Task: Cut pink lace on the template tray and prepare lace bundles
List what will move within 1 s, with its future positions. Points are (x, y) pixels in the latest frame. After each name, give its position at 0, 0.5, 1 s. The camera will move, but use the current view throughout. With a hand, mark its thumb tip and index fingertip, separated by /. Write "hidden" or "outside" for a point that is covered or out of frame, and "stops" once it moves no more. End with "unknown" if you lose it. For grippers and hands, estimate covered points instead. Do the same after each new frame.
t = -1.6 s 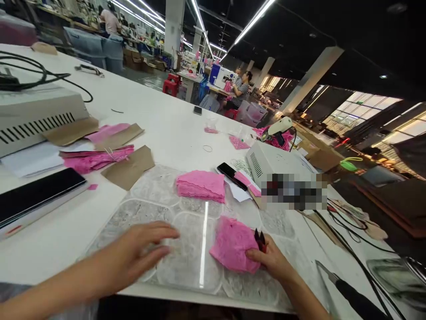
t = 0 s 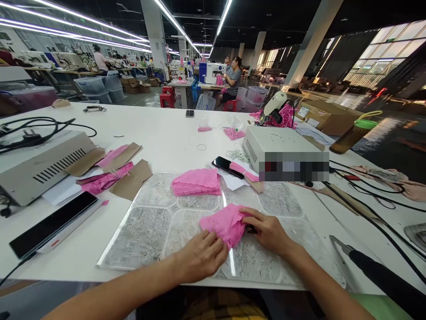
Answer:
pink lace bundle: (225, 224) (232, 222) (234, 226)
black thread snips: (250, 228) (272, 242) (255, 248)
small pink lace scrap: hidden (262, 236) (274, 244)
left hand: (222, 253)/(226, 248) (227, 257)/(225, 250) (230, 240)/(218, 241)
right hand: (255, 226)/(241, 223) (259, 243)/(254, 243) (240, 248)/(242, 266)

